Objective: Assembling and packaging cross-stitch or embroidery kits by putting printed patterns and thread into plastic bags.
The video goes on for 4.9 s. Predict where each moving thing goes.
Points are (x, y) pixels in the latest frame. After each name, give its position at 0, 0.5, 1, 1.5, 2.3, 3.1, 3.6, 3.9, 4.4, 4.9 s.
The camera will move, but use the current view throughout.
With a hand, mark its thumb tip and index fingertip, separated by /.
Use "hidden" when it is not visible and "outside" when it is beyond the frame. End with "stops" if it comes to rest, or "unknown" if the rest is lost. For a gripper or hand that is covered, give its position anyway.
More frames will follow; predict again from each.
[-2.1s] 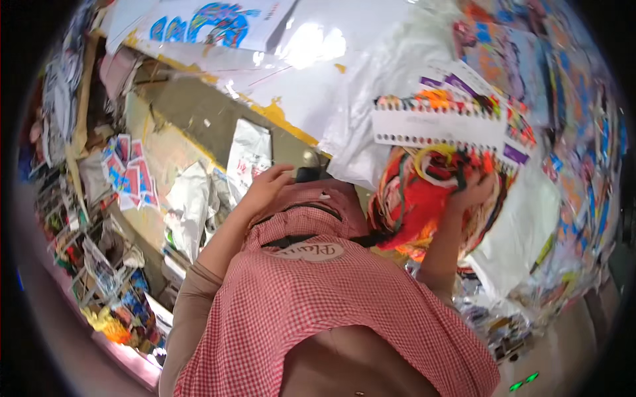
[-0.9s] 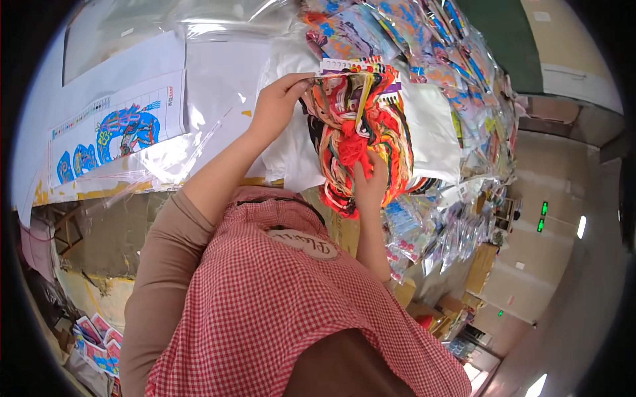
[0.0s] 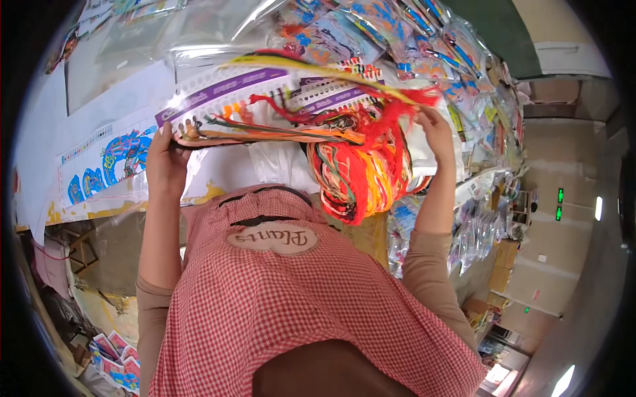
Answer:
thread card with multicolored floss: (238, 107) (227, 110) (193, 107) (197, 104) (87, 130) (91, 149) (119, 149) (204, 178) (258, 295) (223, 304)
red thread skein: (390, 121) (365, 134) (385, 163) (377, 152) (469, 198) (331, 151) (380, 216) (368, 281) (362, 358) (277, 317)
left hand: (166, 123)/(172, 127) (150, 131)/(160, 124) (121, 146)/(133, 129) (130, 131)/(142, 116) (38, 167)/(44, 155) (53, 198)/(58, 191) (68, 177)/(75, 185) (136, 166)/(148, 173) (188, 300)/(210, 301) (173, 321)/(182, 313)
right hand: (421, 114)/(420, 107) (379, 122)/(382, 118) (423, 163)/(423, 160) (374, 178)/(381, 173) (505, 201)/(498, 190) (377, 124)/(377, 110) (438, 193)/(441, 189) (417, 286)/(427, 285) (382, 362)/(397, 354) (301, 308)/(305, 299)

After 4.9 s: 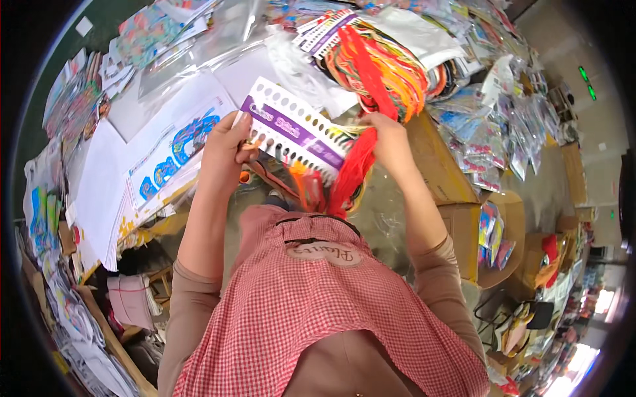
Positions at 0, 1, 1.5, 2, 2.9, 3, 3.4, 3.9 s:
thread card with multicolored floss: (296, 149) (179, 131) (138, 161) (180, 67) (172, 118) (172, 118) hidden hidden
red thread skein: (355, 169) (219, 123) (153, 157) (174, 105) (165, 129) (165, 129) hidden hidden
blue printed pattern canvas: (177, 149) (177, 149) (177, 149) (177, 149) (194, 159) (196, 163) (186, 158) (190, 157)
left hand: (245, 113)/(254, 118) (143, 123)/(149, 122) (123, 122)/(133, 111) (144, 171)/(155, 157) (152, 191)/(153, 191) (159, 197)/(156, 197) (174, 184)/(162, 183) (161, 176)/(161, 179)
right hand: (367, 132)/(365, 120) (218, 108)/(213, 100) (140, 150)/(139, 140) (194, 33)/(198, 31) (211, 157)/(213, 160) (210, 159)/(211, 158) (208, 160)/(192, 146) (211, 158)/(191, 150)

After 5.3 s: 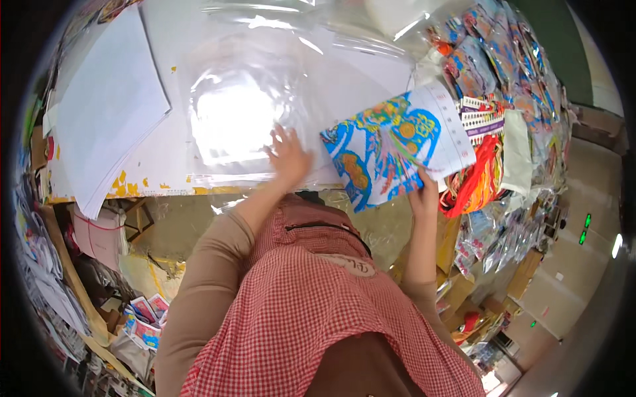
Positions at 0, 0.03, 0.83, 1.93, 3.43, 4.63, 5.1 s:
blue printed pattern canvas: (396, 147) (399, 150) (332, 170) (304, 162) (312, 101) (299, 135) (297, 143)
clear plastic bag: (248, 114) (249, 110) (292, 92) (303, 138) (303, 126) (299, 140) (313, 151)
left hand: (304, 152)/(292, 129) (294, 146)/(287, 124) (297, 95)/(293, 93) (259, 198)/(259, 193) (245, 184)/(252, 187) (243, 149)/(256, 160) (242, 154)/(246, 158)
right hand: (411, 173)/(415, 158) (414, 178)/(418, 164) (357, 161)/(357, 156) (353, 205)/(356, 205) (341, 225)/(343, 222) (358, 138)/(358, 140) (333, 150)/(336, 129)

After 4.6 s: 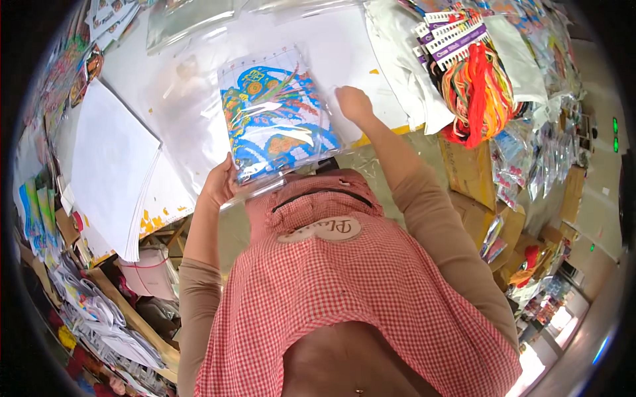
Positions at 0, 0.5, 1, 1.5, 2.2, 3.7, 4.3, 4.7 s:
blue printed pattern canvas: (278, 117) (273, 125) (495, 168) (517, 261) hidden hidden hidden hidden
clear plastic bag: (278, 121) (283, 127) (511, 175) (518, 262) hidden hidden hidden hidden
blue printed pattern canvas: (111, 169) (111, 169) (111, 169) (111, 169) (88, 172) (113, 165) (171, 166) (156, 155)
blue printed pattern canvas: hidden hidden hidden hidden hidden hidden (113, 125) (133, 134)
left hand: (229, 151)/(246, 155) (234, 156)/(241, 157) (293, 123)/(295, 135) (253, 131)/(254, 135) (157, 162)/(142, 149) (156, 166)/(161, 173) (236, 197)/(233, 189) (214, 187)/(214, 177)
right hand: (338, 97)/(341, 99) (299, 118)/(302, 97) (507, 220)/(514, 219) (455, 232)/(452, 233) (373, 198)/(377, 194) (269, 133)/(268, 116) (262, 130)/(256, 126) (300, 76)/(283, 61)

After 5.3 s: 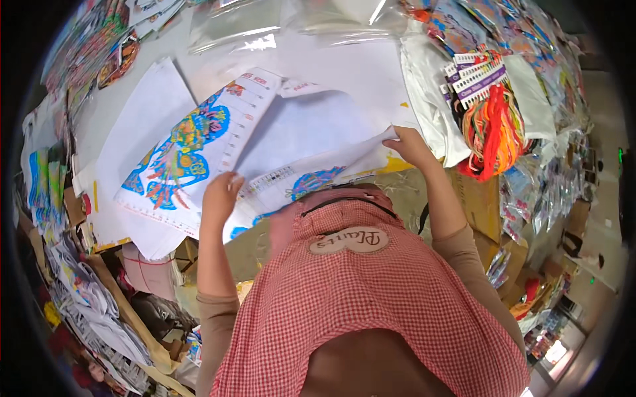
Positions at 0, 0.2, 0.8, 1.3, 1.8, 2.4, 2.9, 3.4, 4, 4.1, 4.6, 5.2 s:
blue printed pattern canvas: (303, 154) (291, 164) (281, 165) (302, 185) (294, 160) (301, 148) (303, 143) stops
blue printed pattern canvas: (189, 149) (188, 149) (171, 163) (185, 180) (150, 157) (162, 134) stops
thread card with multicolored floss: (489, 107) (489, 107) (489, 107) (489, 107) (489, 107) (489, 107) (489, 107) (489, 107) (486, 95) (493, 101) (435, 195) (424, 109)
left hand: (240, 182)/(231, 174) (238, 172)/(210, 149) (227, 108)/(224, 111) (234, 116)/(233, 119) (104, 78)/(97, 63) (293, 191)/(284, 169) (292, 179)/(280, 161) (283, 184)/(273, 163) unknown
right hand: (386, 143)/(384, 134) (359, 139)/(357, 131) (345, 157)/(345, 147) (308, 146)/(306, 144) (379, 122)/(380, 123) (395, 108)/(400, 108) (371, 161)/(374, 142) (493, 90)/(498, 84) (491, 83)/(489, 78) (506, 94)/(505, 88) (455, 218)/(448, 207) (497, 88)/(500, 83)

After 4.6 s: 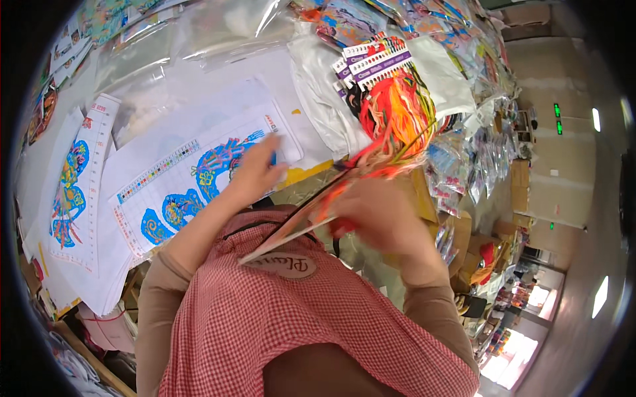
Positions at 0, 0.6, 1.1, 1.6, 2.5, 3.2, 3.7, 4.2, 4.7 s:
blue printed pattern canvas: (194, 174) (194, 174) (194, 174) (194, 174) (194, 174) (194, 174) (203, 185) (207, 185) (193, 160)
thread card with multicolored floss: (328, 203) (291, 118) (198, 160) (200, 161) (202, 162) (193, 157) (208, 150) (211, 144) hidden
red thread skein: hidden hidden (319, 124) (317, 130) (479, 163) (408, 105) stops
left hand: (280, 167)/(280, 139) (163, 250)/(169, 228) (140, 207)/(147, 197) (154, 211)/(155, 207) (153, 209)/(156, 207) (120, 203)/(121, 201) (156, 229)/(163, 226) (180, 226)/(165, 220) (198, 227)/(197, 212)
right hand: (353, 225)/(339, 215) (384, 74)/(387, 67) (288, 134)/(295, 121) (349, 115)/(352, 108) (549, 159)/(553, 152) (234, 140)/(239, 145) (262, 128)/(265, 121) (244, 184)/(240, 188) (245, 186)/(235, 173)

